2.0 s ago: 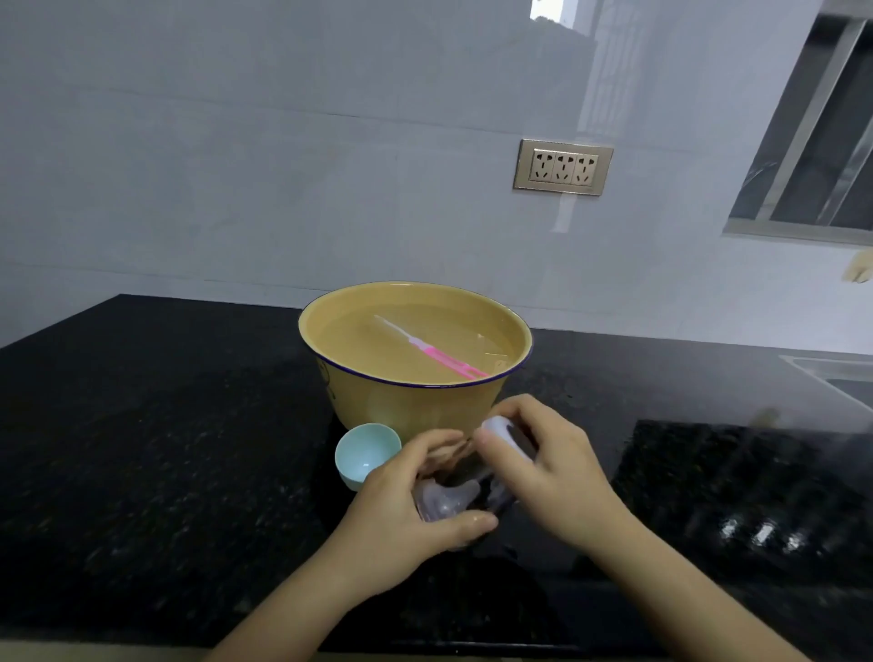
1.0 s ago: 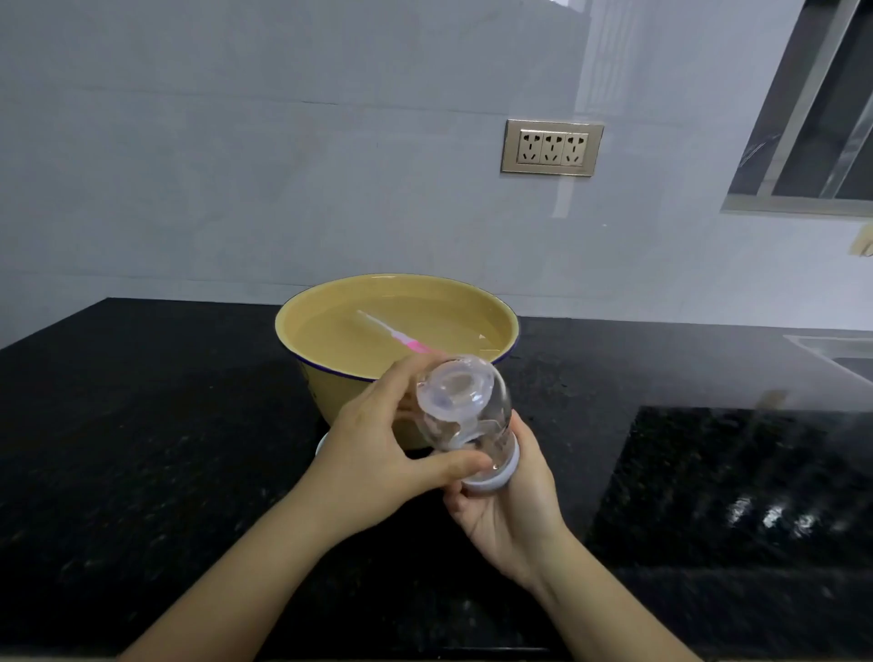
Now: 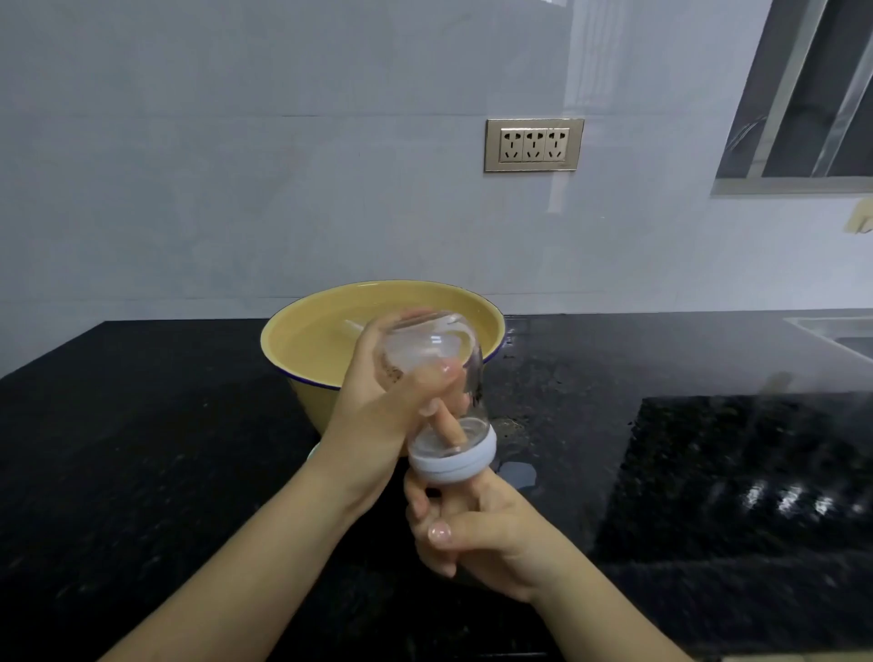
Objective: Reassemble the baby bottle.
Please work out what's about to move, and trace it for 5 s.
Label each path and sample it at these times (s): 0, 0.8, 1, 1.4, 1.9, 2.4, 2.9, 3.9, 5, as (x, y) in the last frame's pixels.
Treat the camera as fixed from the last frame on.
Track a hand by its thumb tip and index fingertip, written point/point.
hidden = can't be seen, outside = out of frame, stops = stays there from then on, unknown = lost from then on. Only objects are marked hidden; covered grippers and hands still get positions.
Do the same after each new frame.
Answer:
clear baby bottle with white collar: (439, 393) (440, 406) (416, 402) (408, 395) (411, 423) (423, 470) (434, 474) (437, 488) (429, 491)
translucent silicone nipple: (424, 349) (441, 430) (426, 442) (425, 444) (429, 426) (433, 409) (432, 423) (437, 438) (432, 434)
light blue bottle cap: (295, 469) (295, 469) (295, 469) (295, 469) (295, 469) (295, 469) (295, 469) (295, 469) (317, 464)
left hand: (455, 374)/(442, 312) (478, 425)/(453, 310) (432, 405)/(421, 305) (445, 406)/(416, 298) (422, 503)/(405, 376) (467, 488)/(438, 414) (485, 492)/(450, 404) (481, 509)/(458, 427) (353, 502)/(349, 490)
right hand: (418, 540)/(395, 462) (427, 483)/(419, 478) (425, 474)/(418, 472) (426, 469)/(385, 456) (474, 393)/(473, 421) (429, 397)/(438, 415) (429, 406)/(440, 413) (437, 429)/(436, 428) (472, 441)/(456, 414)

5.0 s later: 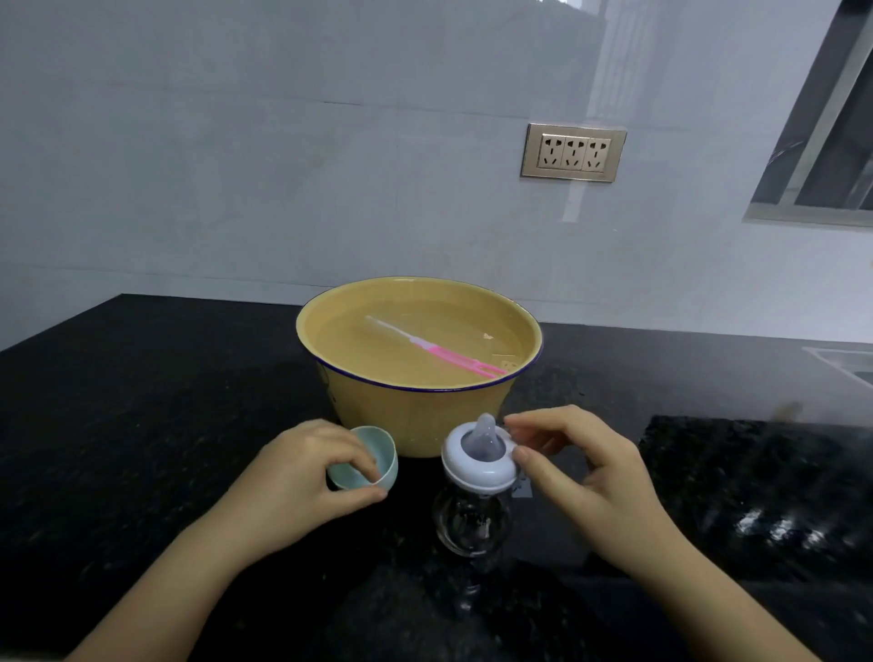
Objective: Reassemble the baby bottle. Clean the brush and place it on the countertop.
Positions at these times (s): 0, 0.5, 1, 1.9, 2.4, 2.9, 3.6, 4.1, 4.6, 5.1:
clear baby bottle with white collar: (476, 497) (476, 497) (476, 497) (478, 506) (441, 495) stops
light blue bottle cap: (364, 460) (372, 425) (461, 379) (482, 446) (444, 436) stops
pink-handled sponge bottle brush: (428, 347) (428, 347) (428, 347) (428, 347) (428, 347) (428, 347) (429, 327) (431, 284) (415, 221) (398, 235)
left hand: (391, 501)/(384, 488) (351, 413)/(348, 423) (446, 426)/(425, 425) (502, 511)/(480, 427) (462, 500)/(444, 417) (436, 499)/(420, 415) (423, 336)/(430, 323) (430, 299)/(426, 305) (413, 223)/(410, 230) (402, 231)/(396, 246)
right hand: (520, 450)/(504, 421) (497, 423)/(483, 396) (470, 380)/(469, 330) (492, 437)/(469, 394) (482, 432)/(459, 390) (493, 342)/(480, 336) (463, 318)/(457, 323) (451, 247)/(445, 247) (420, 241)/(404, 270) (407, 247)/(423, 289)

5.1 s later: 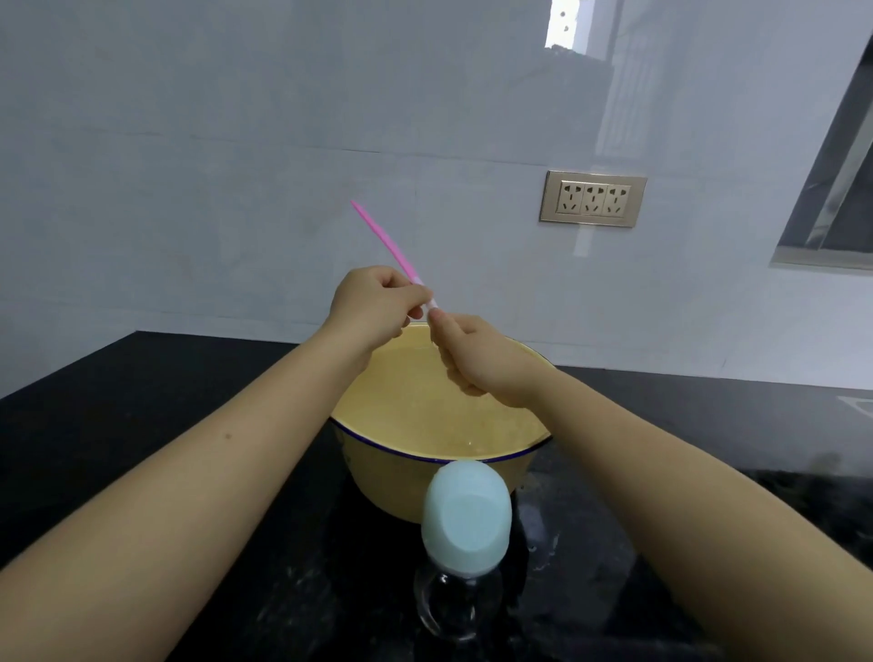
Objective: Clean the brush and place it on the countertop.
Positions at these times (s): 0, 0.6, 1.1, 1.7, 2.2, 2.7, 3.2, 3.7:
pink-handled sponge bottle brush: (420, 288) (422, 292) (426, 309) (439, 299) (534, 393) (550, 428) (644, 579) (594, 637)
left hand: (424, 284)/(417, 298) (431, 292)/(420, 306) (426, 273)/(416, 300) (433, 277)/(433, 272) (504, 371)/(521, 384) (484, 416)/(488, 399) (377, 487)/(390, 473) (372, 517)/(387, 512)
right hand: (429, 301)/(445, 345) (431, 317)/(424, 348) (441, 317)/(471, 362) (445, 363)/(431, 347) (481, 324)/(492, 333) (507, 342)/(511, 326) (587, 465)/(590, 445) (529, 546)/(546, 528)

